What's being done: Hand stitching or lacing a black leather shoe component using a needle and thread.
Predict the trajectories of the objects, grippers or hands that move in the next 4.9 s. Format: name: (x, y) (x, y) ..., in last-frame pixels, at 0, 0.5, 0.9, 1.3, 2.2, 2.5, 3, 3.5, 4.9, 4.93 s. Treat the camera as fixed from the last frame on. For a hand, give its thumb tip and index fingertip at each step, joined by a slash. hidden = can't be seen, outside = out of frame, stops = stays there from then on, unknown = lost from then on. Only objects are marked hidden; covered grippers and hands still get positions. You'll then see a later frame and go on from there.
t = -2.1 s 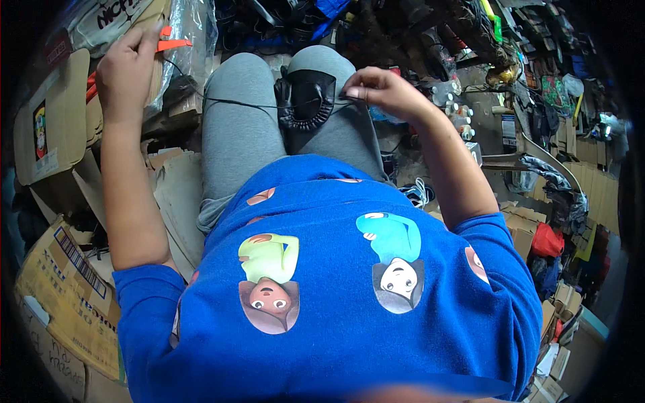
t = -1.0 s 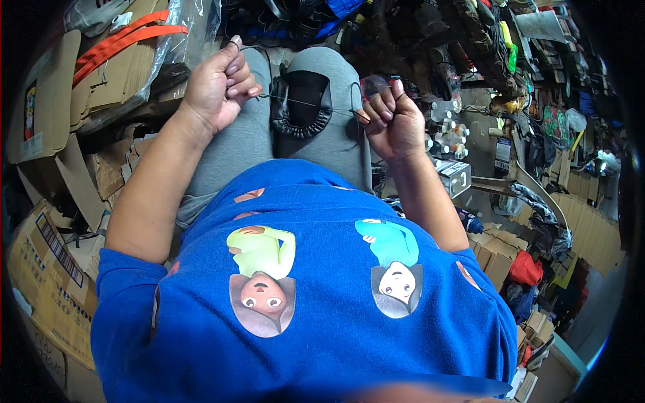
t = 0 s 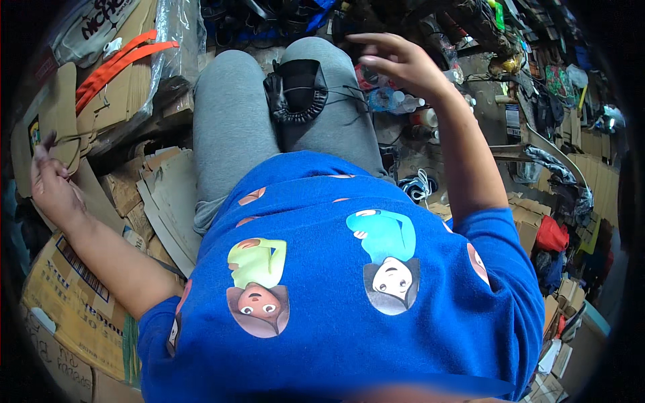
black leather shoe upper: (297, 92) (297, 92) (306, 93) (307, 93) outside (174, 32) (180, 35) outside (226, 59) (225, 59)
black thread: (338, 99) (301, 106) (346, 109) (346, 109) hidden hidden hidden hidden hidden hidden
left hand: (41, 150)/(46, 134) (270, 135)/(259, 113) (313, 138)/(304, 117) (311, 137)/(301, 114) outside (158, 14)/(144, 16) (170, 19)/(156, 18) (200, 6)/outside (243, 84)/(232, 76) (242, 83)/(231, 76)
right hand: (366, 65)/(357, 41) (317, 97)/(330, 95) (433, 22)/(431, 20) outside outside outside outside outside (263, 75)/(263, 64) (268, 77)/(267, 65)

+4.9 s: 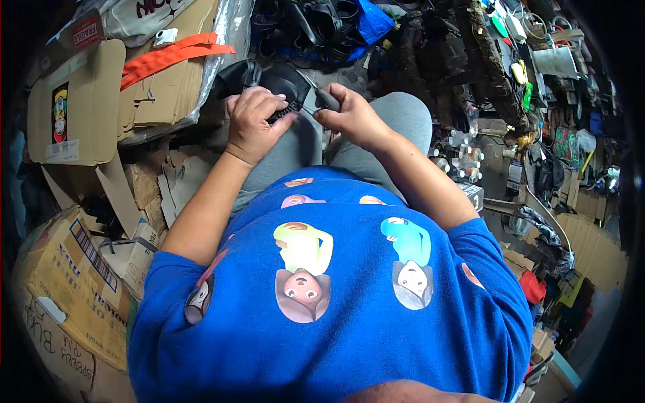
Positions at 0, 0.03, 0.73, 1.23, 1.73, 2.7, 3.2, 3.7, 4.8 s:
black leather shoe upper: (277, 86) (276, 86) (292, 77) (290, 75) (286, 74) (286, 74) (286, 74) hidden (279, 72)
dark-handled awl: (326, 97) (329, 99) (411, 89) (347, 95) (328, 98) (320, 94) (334, 98) (328, 98) (316, 99)
left hand: (289, 116)/(281, 107) (288, 115)/(280, 106) (298, 104)/(295, 88) (299, 109)/(295, 91) (299, 112)/(294, 94) (290, 110)/(288, 95) (291, 108)/(286, 93) unknown
right hand: (313, 117)/(313, 104) (318, 120)/(317, 106) (402, 100)/(408, 89) (350, 108)/(352, 93) (334, 109)/(326, 89) (321, 107)/(310, 94) (334, 111)/(326, 95) (327, 111)/(318, 97) (316, 115)/(310, 102)

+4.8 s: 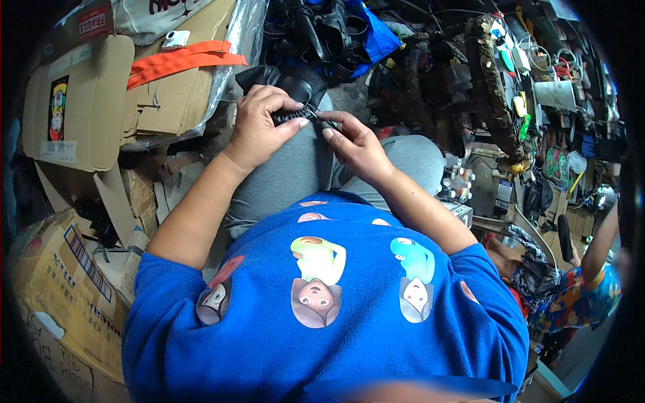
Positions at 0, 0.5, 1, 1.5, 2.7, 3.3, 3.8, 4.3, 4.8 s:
black leather shoe upper: (292, 90) (293, 90) (297, 87) (301, 88) (291, 87) (288, 93) (360, 48) (405, 135) (389, 170)
dark-handled awl: (330, 124) (328, 125) (337, 117) (356, 128) (350, 131) (509, 82) (522, 101) hidden hidden
black thread: hidden hidden hidden hidden hidden (324, 111) (310, 106) (297, 102) (285, 98)
left hand: (298, 122)/(295, 107) (296, 124)/(294, 111) (301, 124)/(298, 110) (305, 123)/(298, 111) (295, 122)/(297, 110) (273, 121)/(282, 98) (340, 97)/(344, 75) (377, 159)/(397, 152) (366, 196)/(381, 182)
right hand: (325, 136)/(318, 121) (330, 135)/(322, 116) (331, 127)/(321, 109) (347, 136)/(341, 114) (345, 139)/(336, 115) (499, 80)/(509, 77) (359, 98)/(367, 58) (555, 175)/(558, 158) (591, 300)/(590, 299)

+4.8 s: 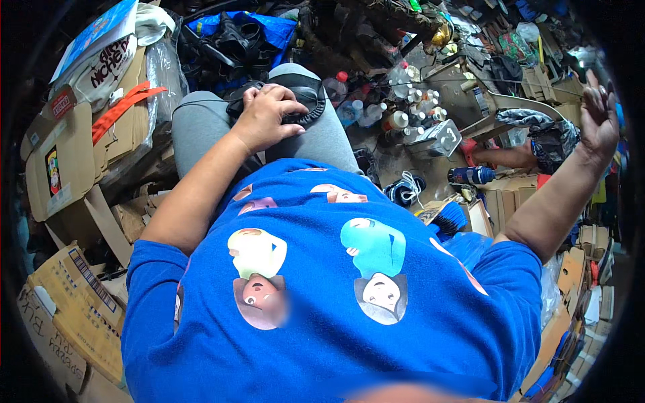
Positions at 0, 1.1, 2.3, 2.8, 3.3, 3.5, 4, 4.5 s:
black leather shoe upper: (300, 99) (271, 89) (275, 106) stops
black thread: (207, 102) (286, 93) (293, 107) (290, 112) (293, 105) (311, 108) (310, 113) (307, 115)
steel sewing needle: hidden hidden hidden hidden hidden (305, 81) (296, 98) (289, 105)
left hand: (296, 132)/(302, 113) (264, 121)/(270, 108) (278, 98)/(285, 88) (272, 106)/(275, 101) (275, 104)/(276, 102) (282, 101)/(282, 101) stops

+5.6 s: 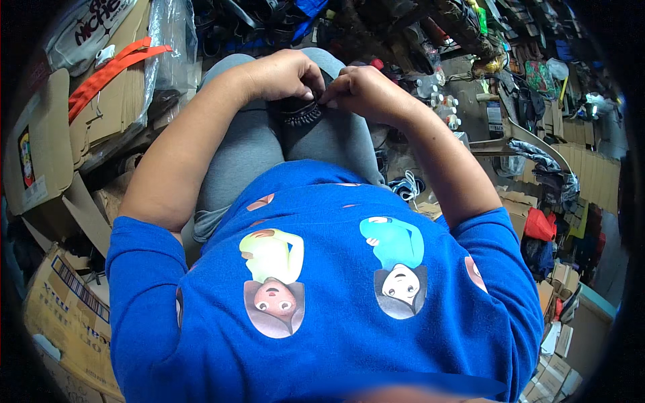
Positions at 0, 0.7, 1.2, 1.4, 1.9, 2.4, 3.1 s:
black leather shoe upper: (301, 104) (307, 95) stops
black thread: hidden (318, 95) (337, 91) (336, 89) (339, 97) (343, 107) (340, 103)
left hand: (308, 100)/(320, 94) (300, 90)/(308, 73) (253, 46)/(268, 50) (275, 23)/(293, 48) (265, 23)/(255, 52) (184, 87)/(190, 73) (295, 116)/(295, 98)
right hand: (336, 105)/(326, 101) (335, 96)/(334, 94) (370, 60)/(361, 66) (394, 57)/(379, 69) (407, 74)/(403, 105) (398, 103)/(393, 95) (335, 91)/(340, 83)

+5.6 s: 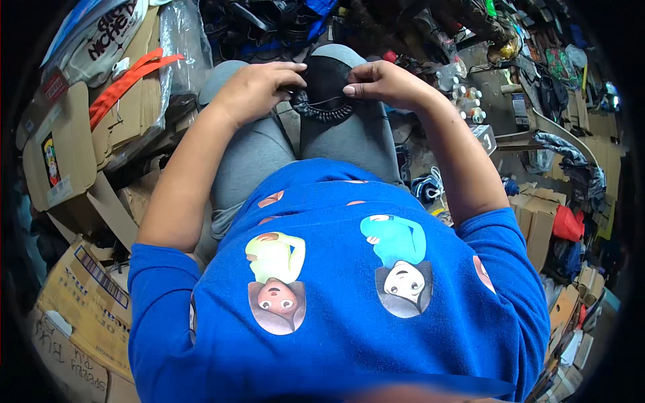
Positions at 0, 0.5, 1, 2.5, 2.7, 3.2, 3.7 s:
black thread: (324, 101) (334, 104) (331, 103) (348, 109) (348, 113) (354, 98) (353, 101)
steel sewing needle: hidden hidden hidden hidden hidden (375, 85) (341, 92)
left hand: (288, 95)/(302, 84) (289, 96)/(294, 84) (292, 95)/(289, 85) (320, 126)/(319, 107) (318, 125)/(317, 108) (311, 78)/(314, 69) (327, 84)/(334, 82)
right hand: (346, 95)/(355, 94) (357, 96)/(372, 100) (354, 97)/(366, 100) (342, 86)/(350, 82) (342, 97)/(357, 98) (395, 104)/(388, 94) (367, 102)/(353, 92)

